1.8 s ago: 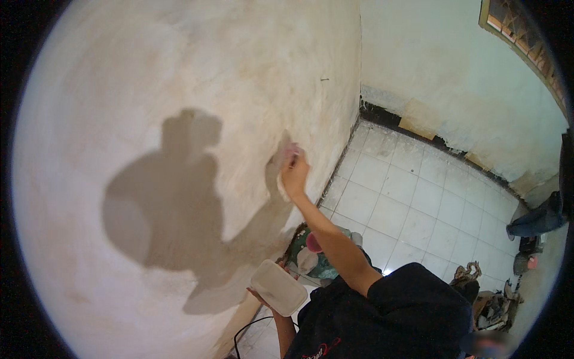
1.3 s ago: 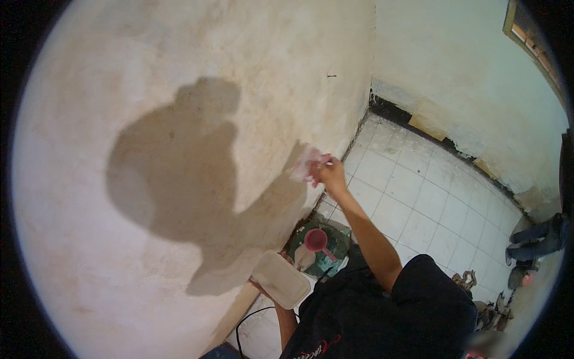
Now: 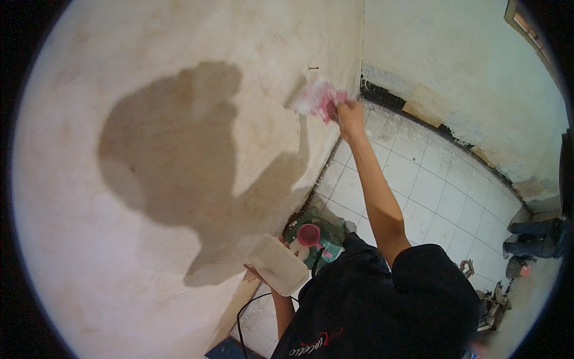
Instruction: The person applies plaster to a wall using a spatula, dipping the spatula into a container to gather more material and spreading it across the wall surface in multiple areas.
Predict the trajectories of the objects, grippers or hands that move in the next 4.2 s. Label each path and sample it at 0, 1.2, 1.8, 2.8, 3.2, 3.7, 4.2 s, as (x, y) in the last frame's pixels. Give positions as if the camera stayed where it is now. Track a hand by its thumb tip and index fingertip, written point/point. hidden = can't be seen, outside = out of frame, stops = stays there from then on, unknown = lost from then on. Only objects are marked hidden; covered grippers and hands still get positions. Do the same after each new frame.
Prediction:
white rectangular plaster container: (278, 266) (281, 261) (265, 280) (257, 313) (258, 307) (259, 295) (260, 292)
pink plastic spatula: (319, 100) outside (55, 85) (254, 225) (177, 215) (232, 279) (253, 299)
left hand: (246, 266)/(268, 240) (252, 269)/(269, 240) (238, 284)/(258, 260) (229, 311)/(251, 291) (231, 307)/(252, 287) (230, 294)/(247, 273) (230, 290)/(246, 267)
right hand: (333, 97)/(328, 104) outside unknown

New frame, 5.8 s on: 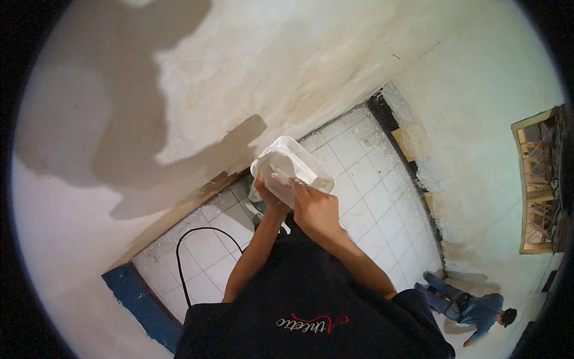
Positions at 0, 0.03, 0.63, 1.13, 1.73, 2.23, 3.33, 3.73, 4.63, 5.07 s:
white rectangular plaster container: (291, 171) (291, 172) (289, 168) (291, 173) (300, 174) (299, 176) (299, 180) (303, 181) stops
pink plastic spatula: (285, 179) (287, 179) (283, 169) (292, 158) (311, 153) (302, 165) (300, 170) (316, 166) (314, 163) (311, 166)
left hand: (257, 175)/(276, 155) (257, 175)/(275, 155) (263, 175)/(279, 158) (271, 177)/(285, 156) (278, 177)/(293, 149) (277, 177)/(295, 151) (280, 180)/(298, 152) (284, 181)/(301, 153) stops
right hand: (301, 195)/(297, 179) (301, 196)/(298, 179) (299, 184)/(296, 170) (308, 178)/(306, 168) (325, 167)/(314, 135) (322, 166)/(312, 141) (325, 173)/(312, 148) (327, 174)/(323, 149) (329, 161)/(321, 137) (330, 162)/(323, 139)

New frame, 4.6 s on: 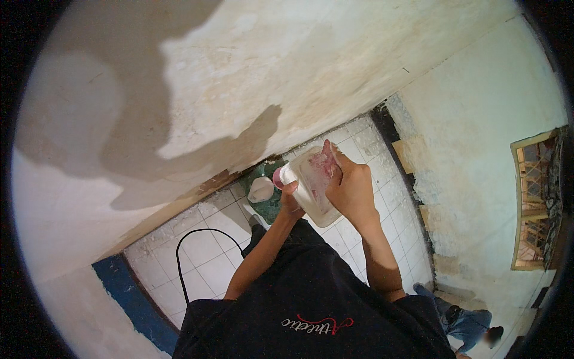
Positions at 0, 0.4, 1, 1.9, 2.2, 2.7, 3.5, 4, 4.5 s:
white rectangular plaster container: (314, 185) (311, 184) (312, 183) (305, 185) (301, 185) (298, 181) (303, 178) (306, 182) (306, 183)
pink plastic spatula: (321, 169) (318, 171) (322, 169) (303, 177) (302, 174) (306, 177) (328, 185) (320, 190) (318, 182)
left hand: (295, 184)/(309, 160) (292, 183)/(308, 161) (294, 185)/(306, 162) (284, 182)/(305, 156) (275, 179)/(296, 157) (272, 171)/(294, 154) (274, 174)/(290, 154) (276, 175)/(296, 159) (277, 171)/(301, 157)
right hand: (336, 168)/(330, 144) (337, 169)/(332, 147) (337, 168)/(336, 147) (325, 186)/(313, 161) (321, 186)/(312, 159) (320, 183)/(317, 159) (338, 200)/(338, 188) (333, 203)/(333, 193) (333, 189)/(331, 161)

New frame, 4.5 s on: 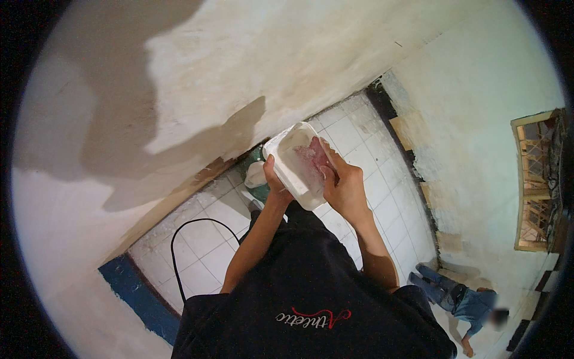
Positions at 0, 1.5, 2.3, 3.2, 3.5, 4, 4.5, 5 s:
white rectangular plaster container: (300, 165) (297, 165) (303, 163) (295, 151) (293, 143) (297, 134) (274, 152) (267, 167)
pink plastic spatula: (313, 163) (304, 158) (306, 161) (314, 148) (316, 142) (318, 129) (320, 107) (308, 56)
left hand: (269, 155)/(294, 138) (270, 151)/(295, 134) (275, 149)/(301, 137) (261, 136)/(290, 122) (258, 127)/(288, 115) (261, 117)/(288, 104) (238, 141)/(260, 128) (232, 158)/(251, 145)
right hand: (330, 170)/(325, 140) (321, 166)/(317, 139) (322, 159)/(317, 136) (331, 150)/(327, 146) (327, 153)/(324, 140) (331, 139)/(323, 130) (328, 108)/(324, 101) (317, 45)/(311, 46)

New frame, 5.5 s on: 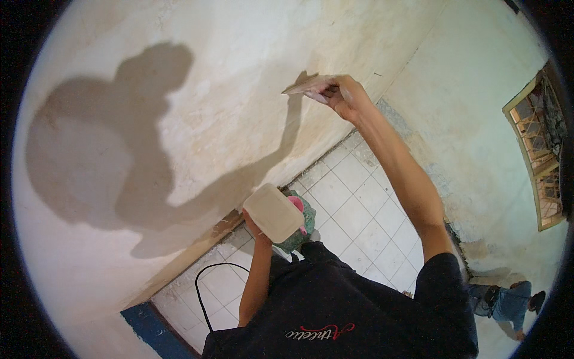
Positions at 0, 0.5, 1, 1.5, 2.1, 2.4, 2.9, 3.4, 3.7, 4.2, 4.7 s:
white rectangular plaster container: (274, 213) (259, 225) (267, 226) (265, 225) (256, 235) (258, 231) (260, 229) (253, 237) (254, 240) (258, 230) (249, 241)
pink plastic spatula: (311, 87) (309, 131) (307, 86) (328, 60) (311, 130) (310, 105) (326, 75) (312, 141) (306, 132) (306, 86) (316, 146)
left hand: (242, 211)/(257, 196) (226, 225)/(240, 208) (233, 222)/(251, 206) (232, 221)/(249, 206) (223, 233)/(236, 217) (226, 228)/(240, 212) (226, 226)/(239, 211) (221, 235)/(232, 221) (221, 239)/(234, 223) (225, 228)/(242, 212) (215, 243)/(228, 225)
right hand: (326, 79)/(318, 76) (312, 129)/(308, 128) (320, 74)/(315, 76) (351, 58)/(341, 56) (316, 126)/(312, 128) (323, 97)/(317, 98) (347, 79)/(340, 75) (313, 140)/(310, 141) (309, 130)/(305, 132) (322, 77)/(313, 78) (321, 146)/(317, 143)

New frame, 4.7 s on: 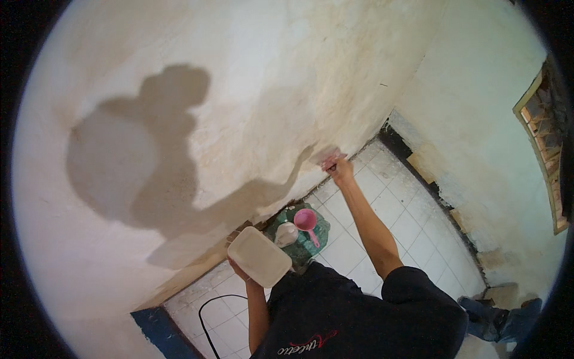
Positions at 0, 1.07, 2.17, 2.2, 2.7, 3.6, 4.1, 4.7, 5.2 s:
white rectangular plaster container: (259, 257) (252, 263) (228, 244) (229, 244) (230, 249) (301, 248) (332, 241) (331, 222) (314, 215)
pink plastic spatula: (328, 158) (306, 160) (301, 175) (300, 175) (279, 182) (328, 239) (345, 233) (335, 223) (333, 202)
left hand: (224, 258)/(238, 241) (221, 268)/(235, 247) (198, 228)/(232, 220) (198, 228)/(233, 219) (199, 236)/(230, 225) (265, 237)/(287, 225) (302, 225)/(326, 216) (312, 209)/(327, 203) (289, 205)/(303, 200)
right hand: (333, 158)/(329, 155) (302, 163)/(299, 165) (295, 182)/(295, 180) (298, 182)/(298, 179) (278, 184)/(275, 185) (341, 238)/(338, 233) (353, 231)/(356, 229) (345, 221)/(343, 221) (340, 203)/(338, 201)

